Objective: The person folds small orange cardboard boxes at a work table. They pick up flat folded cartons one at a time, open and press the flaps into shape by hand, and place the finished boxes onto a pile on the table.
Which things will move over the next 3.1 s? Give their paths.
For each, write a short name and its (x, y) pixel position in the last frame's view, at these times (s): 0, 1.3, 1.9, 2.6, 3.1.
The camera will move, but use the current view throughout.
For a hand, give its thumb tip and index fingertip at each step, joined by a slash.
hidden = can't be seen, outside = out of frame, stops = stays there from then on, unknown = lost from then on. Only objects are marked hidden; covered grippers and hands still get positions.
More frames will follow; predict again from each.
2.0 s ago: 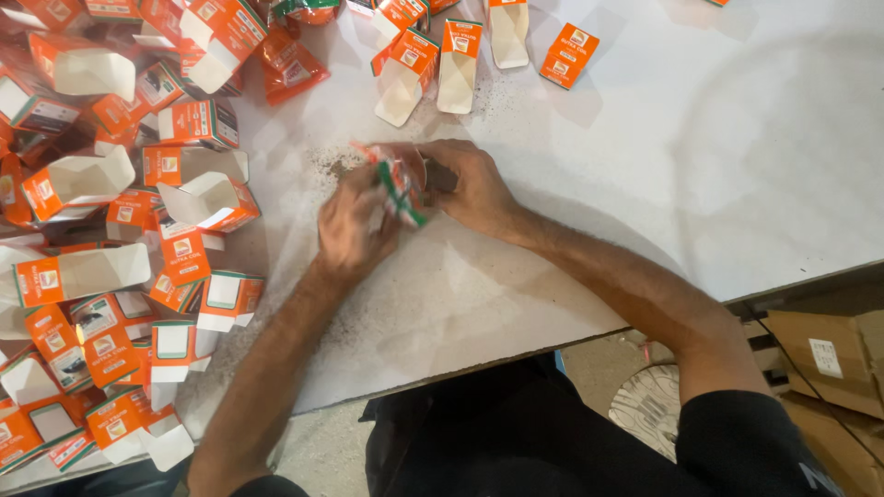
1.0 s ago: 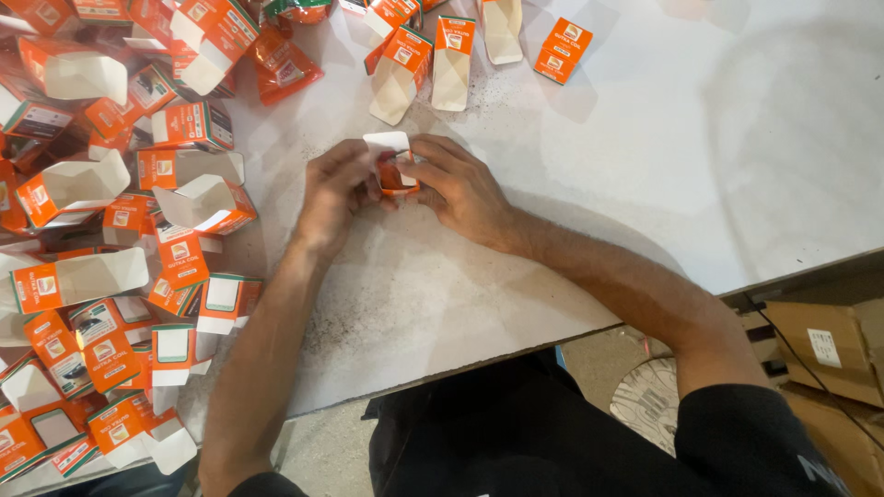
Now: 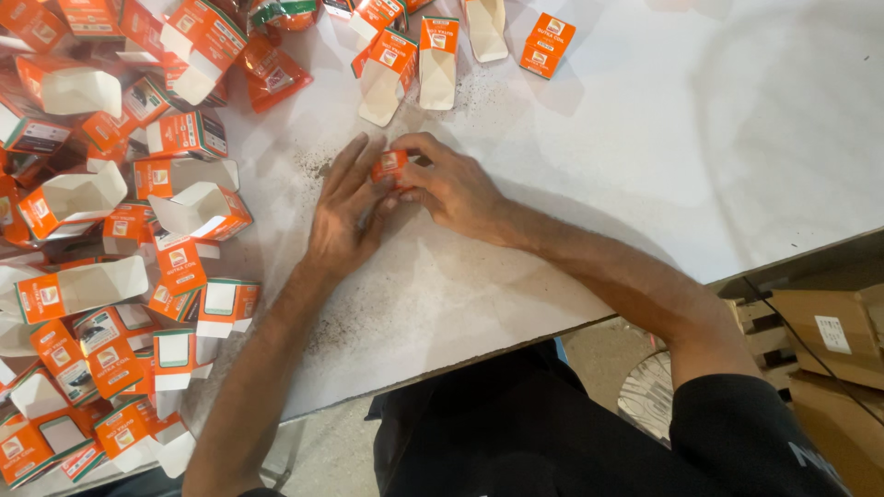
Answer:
small orange carton: (391, 167) (521, 72) stops
orange and green plastic packet: (272, 73) (329, 137) (400, 156) (392, 170) hidden
left hand: (388, 197)/(390, 173) (332, 165)/(328, 133) (401, 155)/(388, 136) (379, 159)/(378, 141) (401, 194)/(393, 163)
right hand: (415, 187)/(403, 169) (413, 195)/(409, 145) (408, 194)/(403, 146) (414, 193)/(394, 156) (414, 190)/(420, 149)

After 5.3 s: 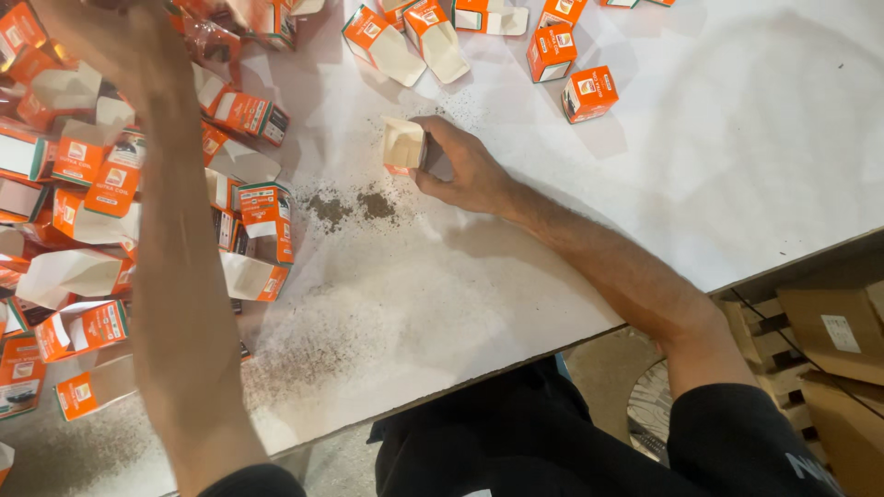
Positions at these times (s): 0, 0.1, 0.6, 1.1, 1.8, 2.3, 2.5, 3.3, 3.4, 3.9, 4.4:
small orange carton: (403, 146) (401, 151) (391, 173) (388, 176) (393, 178) (395, 179) (399, 180) (401, 179) (461, 122) (516, 56) (516, 56)
small orange carton: (256, 277) (256, 277) (256, 277) (256, 277) (256, 277) (256, 277) (256, 277) (256, 277) (256, 277) (188, 259) (391, 166)
orange and green plastic packet: hidden (211, 32) (394, 181) (382, 177) (392, 181) (395, 184) hidden hidden hidden hidden hidden
left hand: outside (216, 53)/(164, 28) (393, 200)/(387, 168) (371, 170)/(353, 152) (385, 174)/(377, 177) (384, 165)/(378, 168) (393, 201)/(398, 165) (385, 223)/(389, 196) (332, 250)/(317, 234) (229, 259)/(227, 233) (220, 13)/outside
right hand: (416, 174)/(410, 126) (416, 177)/(405, 125) (407, 205)/(392, 149) (405, 206)/(395, 151) (404, 208)/(405, 135) (405, 207)/(400, 173) (410, 200)/(418, 150) (416, 194)/(400, 170) (448, 157)/(440, 120) (381, 262)/(364, 189) (398, 196)/(385, 143)

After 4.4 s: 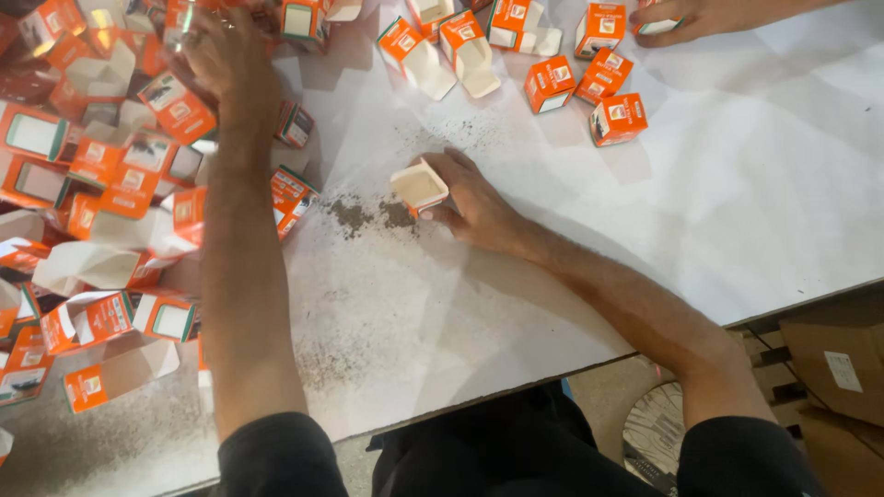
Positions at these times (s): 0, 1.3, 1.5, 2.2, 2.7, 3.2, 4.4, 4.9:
small orange carton: (420, 186) (408, 195) (407, 195) (409, 202) (400, 194) (401, 202) (486, 116) (533, 32)
small orange carton: (470, 52) (470, 52) (470, 52) (470, 52) (470, 52) (470, 52) (470, 52) outside
orange and green plastic packet: (186, 28) (403, 191) (403, 190) (410, 210) (398, 197) hidden hidden hidden
left hand: (262, 24)/outside (410, 197)/(384, 167) (414, 192)/(405, 173) (413, 189)/(405, 185) (411, 190)/(389, 182) (392, 195)/(398, 187) (397, 224)/(390, 196) (461, 38)/(461, 16)
right hand: (423, 214)/(414, 162) (417, 232)/(419, 166) (418, 235)/(420, 167) (426, 235)/(419, 160) (425, 229)/(420, 180) (426, 228)/(414, 193) (472, 143)/(488, 91) (486, 131)/(515, 67)

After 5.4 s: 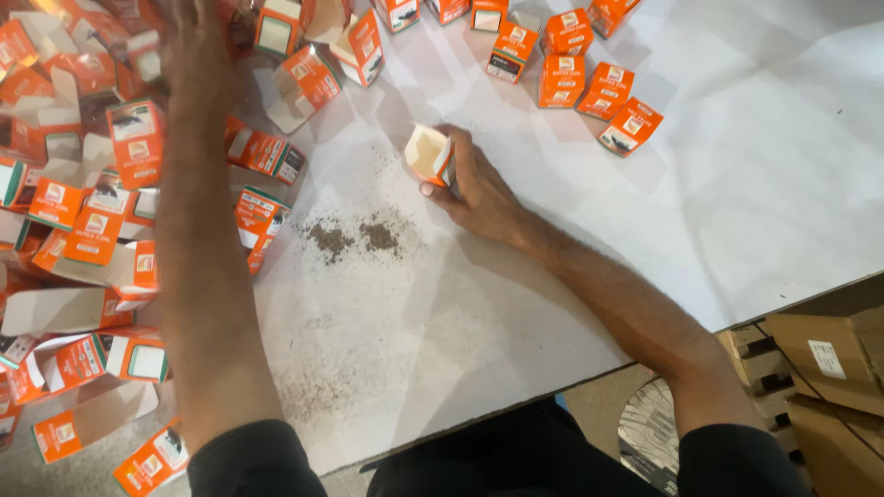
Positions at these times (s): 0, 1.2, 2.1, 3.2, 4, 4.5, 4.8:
small orange carton: (431, 156) (398, 206) (398, 212) (403, 226) (487, 19) stops
small orange carton: (301, 86) (301, 86) (301, 86) (301, 86) (313, 105) (421, 166) (403, 189)
right hand: (421, 188)/(437, 131) (411, 240)/(405, 187) (411, 240)/(411, 178) (415, 234)/(422, 199) (435, 173)/(454, 117) (405, 196)/(412, 141) (406, 215)/(409, 164)

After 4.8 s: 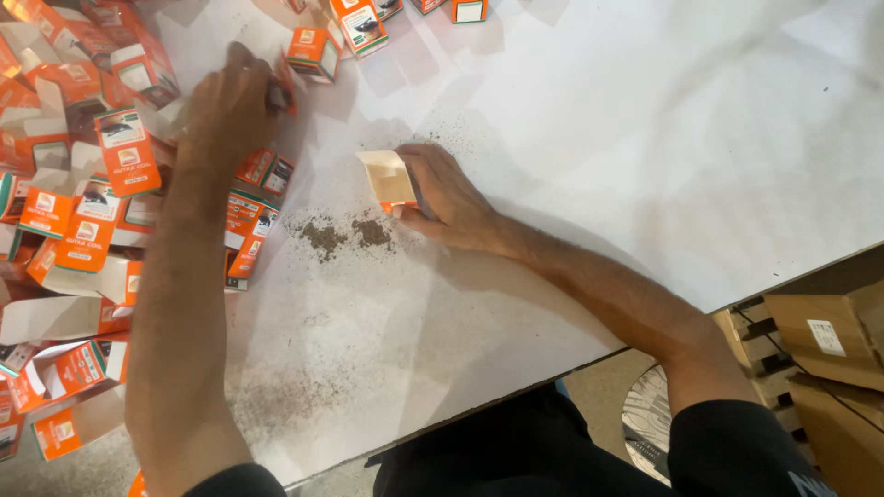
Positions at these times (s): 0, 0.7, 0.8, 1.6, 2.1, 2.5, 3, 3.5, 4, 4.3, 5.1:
small orange carton: (391, 182) (387, 204) (385, 206) (383, 209) (386, 210) (393, 211) (399, 214) (530, 194) (822, 37) (822, 37) hidden
small orange carton: hidden hidden hidden hidden hidden hidden hidden (642, 69) (635, 64) (697, 48) (451, 218)
orange and green plastic packet: (279, 94) (394, 205) (390, 207) (384, 196) hidden hidden hidden hidden hidden hidden hidden
orange and green plastic packet: hidden hidden hidden hidden hidden hidden hidden (359, 62) (359, 62) (369, 39) (442, 236)
left hand: (287, 85)/(274, 67) (395, 215)/(379, 184) (399, 231)/(378, 191) (378, 197)/(379, 189) (377, 190)/(374, 171) (390, 215)/(391, 195) (396, 237)/(392, 211) (377, 231)/(375, 203) (453, 255)/(469, 241) (420, 61)/outside (434, 231)/(428, 225)
right hand: (398, 211)/(398, 159) (401, 227)/(388, 180) (397, 230)/(387, 179) (406, 225)/(391, 188) (404, 224)/(399, 192) (404, 221)/(411, 174) (418, 223)/(415, 208) (545, 209)/(529, 163) (677, 70)/(656, 20) (679, 91)/(723, 42) (453, 236)/(448, 198)

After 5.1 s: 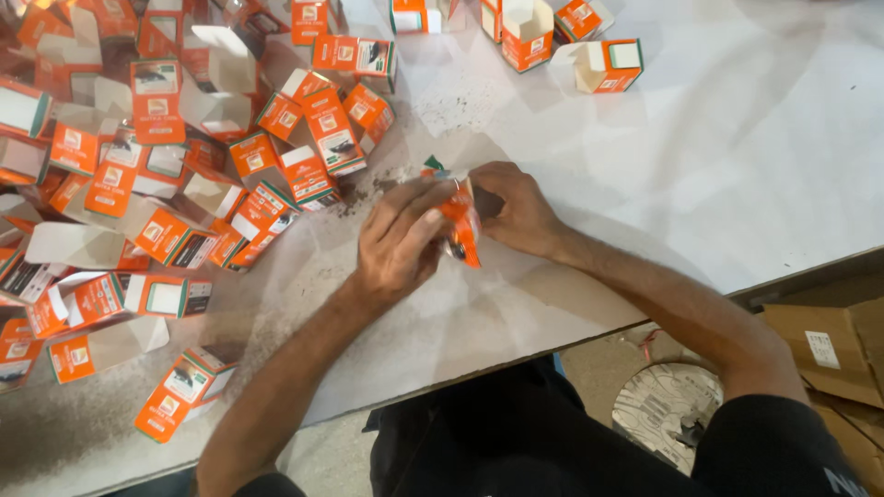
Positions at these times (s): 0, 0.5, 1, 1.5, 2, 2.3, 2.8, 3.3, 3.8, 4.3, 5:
small orange carton: (463, 204) (449, 183) (433, 185) (430, 179) (431, 188) (442, 200) (440, 186) (553, 50) outside hidden hidden
orange and green plastic packet: (456, 218) (465, 201) (430, 190) (428, 182) hidden hidden hidden hidden hidden hidden hidden
heap of open orange cartons: (166, 159) (166, 159) (166, 159) (166, 159) (166, 159) (166, 159) (166, 159) (166, 159) (184, 140) (259, 42) (259, 42)
left hand: (446, 215)/(443, 207) (457, 210)/(455, 179) (421, 188)/(408, 161) (411, 198)/(420, 183) (425, 179)/(420, 174) (445, 217)/(442, 181) (436, 219)/(437, 208) (384, 298)/(388, 283) (306, 242)/(200, 194) unknown
right hand: (463, 224)/(460, 186) (454, 221)/(456, 181) (450, 211)/(439, 174) (450, 210)/(443, 172) (446, 214)/(447, 178) (453, 213)/(464, 172) (447, 213)/(459, 167) (476, 171)/(496, 97) (333, 241)/(290, 169) (399, 266)/(367, 216) (379, 226)/(344, 210)

